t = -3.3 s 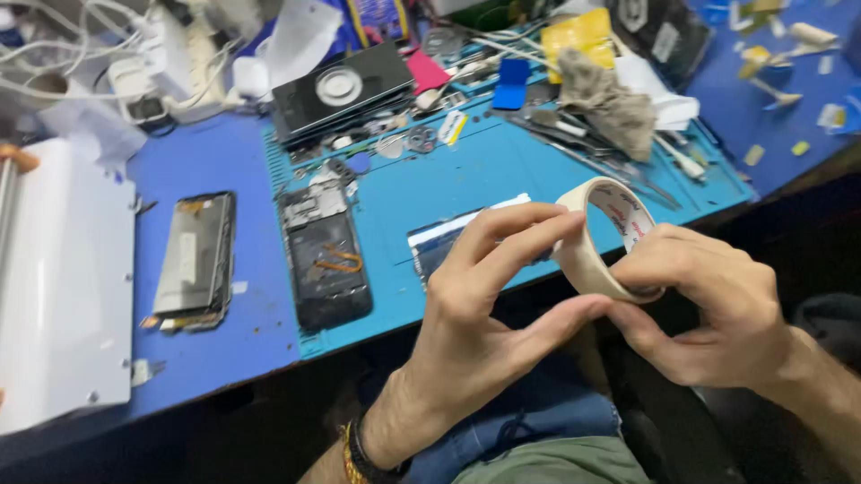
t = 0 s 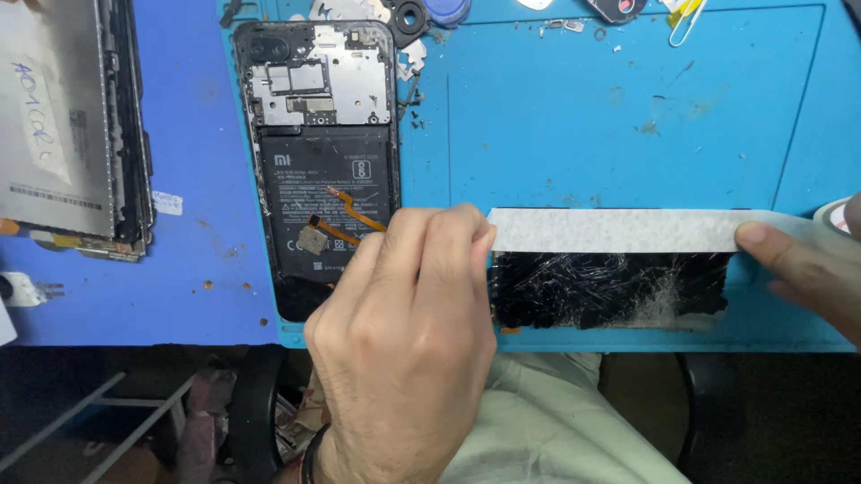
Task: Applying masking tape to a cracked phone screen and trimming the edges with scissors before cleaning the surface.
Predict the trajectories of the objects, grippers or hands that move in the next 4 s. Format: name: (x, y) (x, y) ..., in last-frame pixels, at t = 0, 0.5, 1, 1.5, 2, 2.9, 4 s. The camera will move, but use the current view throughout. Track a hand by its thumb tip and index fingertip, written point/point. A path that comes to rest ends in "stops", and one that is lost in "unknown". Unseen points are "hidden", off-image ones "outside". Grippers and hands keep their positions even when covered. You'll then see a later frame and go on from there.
roll of masking tape: (839, 223) (819, 221) (806, 210) (797, 224) (795, 224) hidden outside
left hand: (484, 228)/(469, 231) (416, 242)/(444, 309) (671, 438)/(623, 246) outside/(665, 276) (649, 447)/(532, 266) (823, 460)/(763, 266) (726, 237)/(747, 262)
right hand: (758, 280)/(759, 203) (781, 246)/(746, 186) (749, 239)/(745, 196) (755, 250)/(735, 188) (757, 252)/(732, 194) (776, 207)/(836, 224) (808, 213)/(833, 238)

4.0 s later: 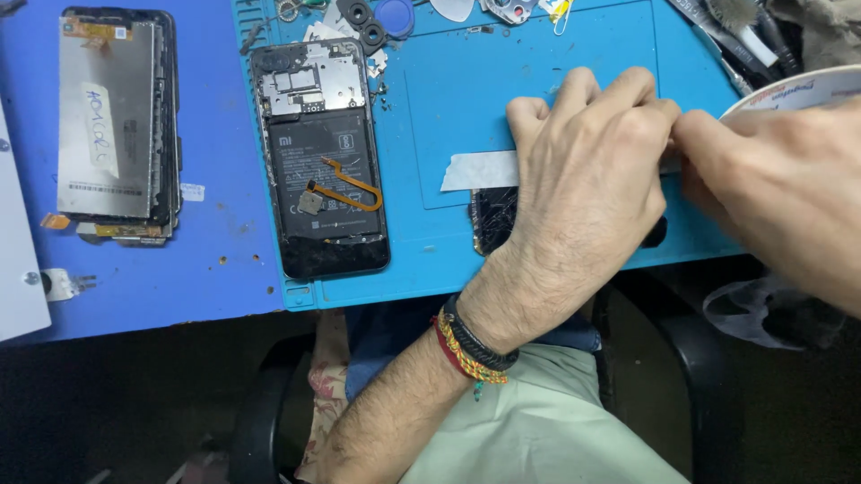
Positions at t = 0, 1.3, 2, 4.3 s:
roll of masking tape: (800, 97) (812, 237) (794, 221) (770, 196)
left hand: (630, 147)/(647, 159) (664, 102)/(746, 37) (737, 314)/(715, 142) (459, 200)/(443, 247)
right hand: (701, 141)/(724, 156) (743, 278)/(738, 280) (801, 244)/(774, 219) (732, 222)/(673, 206)

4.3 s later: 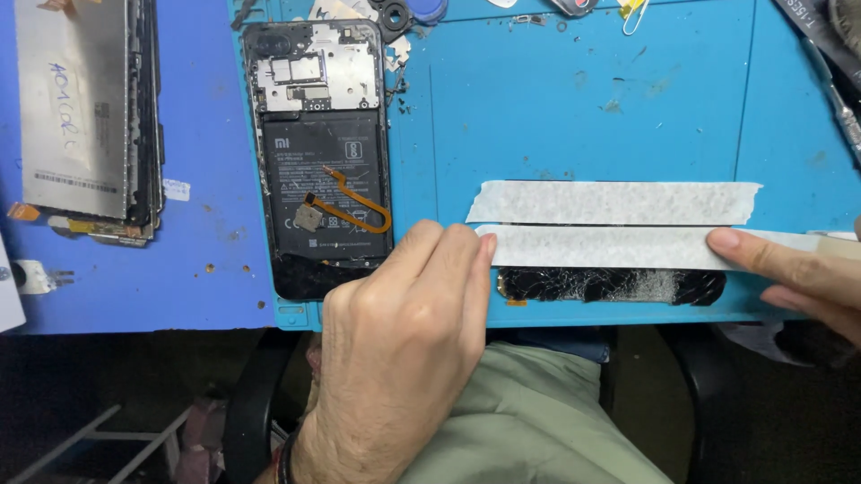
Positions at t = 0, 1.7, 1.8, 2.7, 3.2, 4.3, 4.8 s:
roll of masking tape: (842, 247) (840, 245) (842, 245) hidden hidden hidden (828, 273)
left hand: (483, 237)/(459, 292) (487, 235)/(462, 286) (489, 233)/(463, 282) (478, 245)/(433, 296) (595, 387)/(537, 243) (669, 466)/(629, 256) (821, 481)/(763, 227)
right hand: (790, 271)/(720, 239) (757, 274)/(735, 242) (730, 240)/(765, 243) (834, 197)/outside (766, 270)/(703, 210) (750, 279)/(705, 210) (755, 326)/(771, 203)

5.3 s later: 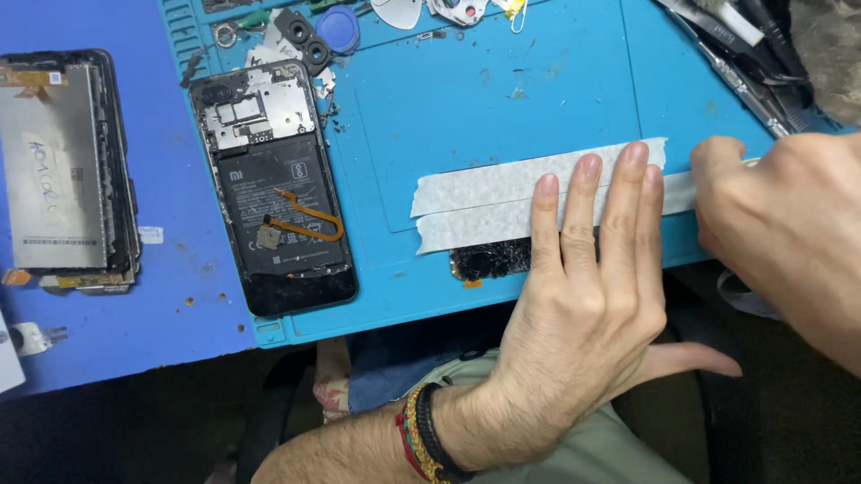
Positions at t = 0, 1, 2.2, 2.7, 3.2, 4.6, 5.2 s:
roll of masking tape: hidden hidden (790, 209) (815, 285) (704, 349) (766, 214) (765, 215)
left hand: (737, 373)/(654, 168) (623, 192)/(650, 193) (656, 175)/(660, 190) (656, 192)/(675, 115) (564, 360)/(546, 368) (429, 261)/(418, 282) (430, 260)/(417, 283)
right hand: (750, 186)/(767, 217) (713, 181)/(738, 199) (715, 261)/(696, 248) (762, 332)/(750, 280) (623, 390)/(604, 314) (715, 269)/(670, 213) (686, 233)/(770, 243)

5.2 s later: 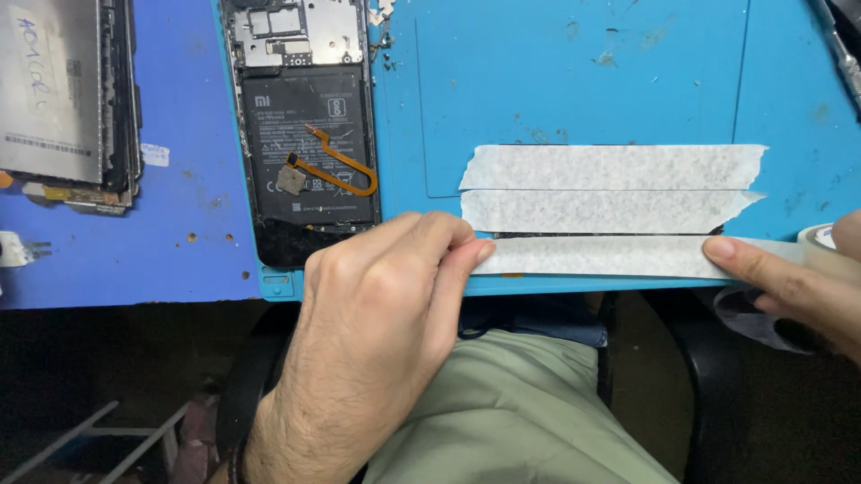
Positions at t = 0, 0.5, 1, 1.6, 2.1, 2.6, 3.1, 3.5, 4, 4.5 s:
roll of masking tape: (831, 250) (828, 250) (816, 244) (803, 238) (797, 238) (778, 244) hidden hidden hidden hidden
left hand: (477, 244)/(458, 268) (476, 247)/(452, 274) (486, 251)/(449, 281) (461, 242)/(438, 282) (590, 369)/(580, 253) (637, 434)/(640, 264) (569, 445)/(551, 268) (707, 444)/(741, 277) (678, 396)/(749, 260) (767, 269)/(759, 259)
right hand: (735, 255)/(829, 281) (775, 281)/(720, 219) unknown

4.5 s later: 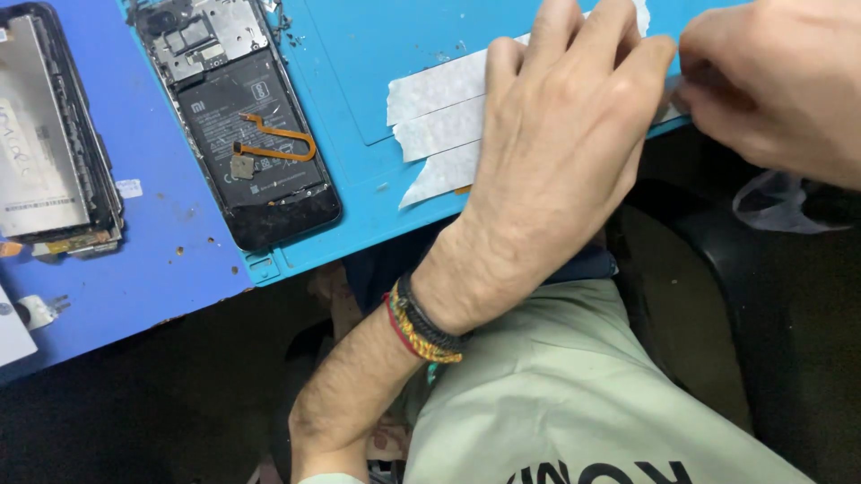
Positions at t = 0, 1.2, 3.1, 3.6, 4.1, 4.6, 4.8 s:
cracked phone screen: (464, 124) (464, 124) (441, 41) (468, 281) (474, 175) (485, 178) (483, 179)
left hand: (657, 87)/(644, 79) (646, 80)/(657, 100) outside (475, 253)/(457, 227) (483, 105)/(486, 112) (494, 99)/(503, 44) (493, 101)/(491, 110)
right hand: (689, 88)/(723, 93) (717, 253)/(688, 242) outside (512, 238)/(569, 243) outside unknown

